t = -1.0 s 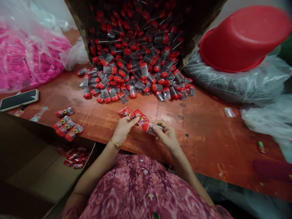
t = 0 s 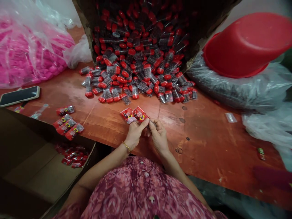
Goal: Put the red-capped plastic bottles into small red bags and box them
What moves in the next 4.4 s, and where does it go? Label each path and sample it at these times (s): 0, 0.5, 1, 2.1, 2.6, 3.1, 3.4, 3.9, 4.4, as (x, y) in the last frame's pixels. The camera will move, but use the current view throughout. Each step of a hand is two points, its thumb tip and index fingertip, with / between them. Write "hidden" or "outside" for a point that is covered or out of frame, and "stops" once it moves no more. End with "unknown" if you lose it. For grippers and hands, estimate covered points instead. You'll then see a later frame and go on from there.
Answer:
red-capped plastic bottle: (144, 119) (136, 118) (80, 115) stops
small red printed bag: (141, 116) (134, 116) (80, 115) stops
red-capped plastic bottle: hidden hidden (157, 105) (156, 115) (156, 115) (159, 123) (153, 129) (147, 127) (143, 119)
left hand: (150, 119)/(149, 124) (144, 117)/(143, 120) (99, 109)/(105, 109) (137, 117)/(137, 117) (137, 113)/(136, 116) (138, 112)/(137, 116) (142, 117)/(141, 118) (145, 119)/(139, 119) (149, 120)/(146, 122)
right hand: (149, 122)/(148, 123) (142, 122)/(145, 122) (161, 110)/(159, 104) (142, 117)/(141, 123) (148, 116)/(145, 123) (158, 125)/(158, 125) (152, 129)/(154, 130) (148, 128)/(148, 129) (147, 124)/(146, 126)

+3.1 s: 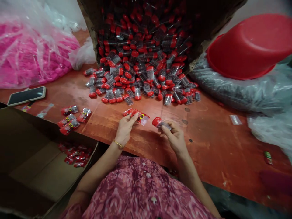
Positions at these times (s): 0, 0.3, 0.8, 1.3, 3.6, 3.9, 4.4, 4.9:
red-capped plastic bottle: (161, 124) (155, 129) (149, 128) (145, 119) (84, 119) stops
small red printed bag: (141, 117) (144, 120) (139, 119) (142, 116) (84, 119) stops
red-capped plastic bottle: hidden hidden hidden hidden (159, 119) (159, 119) (160, 123) (156, 129)
small red printed bag: hidden hidden hidden hidden (140, 113) (140, 116) (141, 116) (144, 121)
left hand: (140, 113)/(139, 116) (145, 117)/(143, 118) (147, 120)/(142, 120) (151, 121)/(148, 122) (140, 118)/(138, 115) (143, 116)/(140, 119) (141, 113)/(140, 117) (145, 118)/(143, 120)
right hand: (160, 126)/(160, 126) (155, 130)/(156, 131) (150, 128)/(150, 129) (149, 124)/(148, 126) (144, 117)/(143, 122) (146, 117)/(142, 119) (160, 126)/(159, 125) (154, 131)/(153, 130)

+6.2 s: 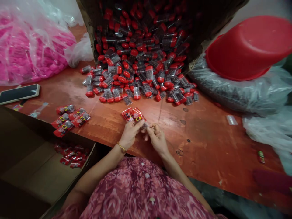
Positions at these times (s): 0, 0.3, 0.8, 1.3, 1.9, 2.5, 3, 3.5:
red-capped plastic bottle: (141, 120) (110, 110) (80, 119) (80, 119) hidden hidden hidden hidden
small red printed bag: (138, 117) (109, 110) (80, 119) (80, 119) hidden hidden hidden hidden
red-capped plastic bottle: hidden hidden (164, 117) (164, 118) (164, 118) (164, 118) (165, 121) (158, 133)
small red printed bag: hidden hidden (132, 116) (133, 115) (143, 111) (140, 116) (142, 117) (145, 121)
left hand: (147, 121)/(146, 124) (116, 108)/(120, 112) (133, 117)/(131, 112) (131, 114)/(130, 111) (139, 116)/(140, 121) (142, 114)/(138, 118) (142, 114)/(140, 118) (146, 120)/(143, 121)
right hand: (146, 126)/(147, 127) (155, 110)/(158, 108) (169, 120)/(161, 115) (144, 120)/(143, 116) (146, 116)/(142, 122) (159, 116)/(164, 115) (163, 125)/(166, 120) (159, 134)/(157, 133)

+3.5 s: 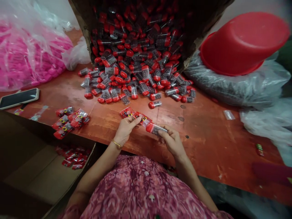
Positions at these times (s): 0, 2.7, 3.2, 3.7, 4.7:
red-capped plastic bottle: (156, 130) hidden hidden (75, 126) hidden
small red printed bag: (143, 119) hidden hidden (79, 125) hidden
red-capped plastic bottle: (155, 104) hidden hidden hidden (152, 116)

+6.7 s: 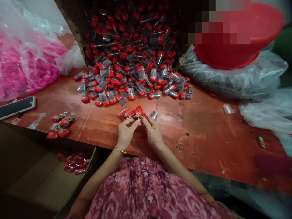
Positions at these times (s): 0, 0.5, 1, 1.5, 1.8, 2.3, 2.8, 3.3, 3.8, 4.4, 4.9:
red-capped plastic bottle: (153, 116) (153, 116) (151, 120) (153, 120) (154, 128) (147, 129) (147, 124) (141, 123) (141, 124) (143, 122) (133, 120)
small red printed bag: (139, 114) (134, 120) (132, 118) (132, 118) (136, 118) (137, 119) (136, 116) (133, 116) (131, 115) (139, 117) (130, 117)
left hand: (140, 120)/(140, 121) (136, 120)/(135, 121) (133, 118)/(132, 122) (132, 116)/(132, 119) (136, 117)/(135, 120) (140, 120)/(138, 122) (145, 121)/(145, 121) (141, 117)/(140, 118) (139, 116)/(139, 116) (147, 120)/(148, 120) (139, 117)/(140, 117)
right hand: (143, 119)/(140, 121) (139, 122)/(136, 125) (149, 121)/(143, 117) (154, 124)/(151, 118) (155, 132)/(153, 122) (148, 134)/(147, 123) (147, 127)/(148, 118) (143, 128)/(144, 120) (145, 127)/(144, 126) (147, 126)/(145, 124) (140, 124)/(140, 124)

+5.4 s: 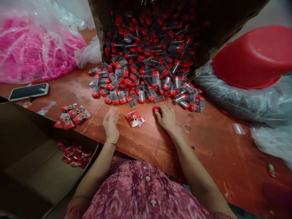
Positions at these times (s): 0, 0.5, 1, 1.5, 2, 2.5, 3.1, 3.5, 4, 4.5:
red-capped plastic bottle: (158, 109) (155, 122) (161, 122) (160, 121) (157, 133) (153, 133) (148, 127) (145, 124) (91, 120) (91, 120)
small red printed bag: (135, 119) (137, 119) (146, 117) (140, 119) (146, 120) (147, 122) (144, 119) (142, 119) (91, 120) (91, 120)
red-capped plastic bottle: hidden hidden hidden hidden hidden (159, 113) (159, 113) (159, 113) (155, 115) (155, 124)
left hand: (110, 111)/(115, 108) (135, 118)/(135, 116) (143, 120)/(140, 117) (141, 117)/(138, 119) (147, 118)/(143, 122) (147, 122)/(145, 126) (151, 122)/(149, 124) (149, 123)/(147, 124) (105, 114)/(114, 114) (135, 119)/(136, 117)
right hand: (156, 111)/(158, 107) (151, 124)/(152, 119) (149, 120)/(147, 126) (158, 123)/(158, 115) (164, 132)/(156, 134) (159, 131)/(153, 136) (154, 127)/(149, 128) (149, 128)/(149, 127) (155, 117)/(155, 111) (152, 126)/(152, 121)

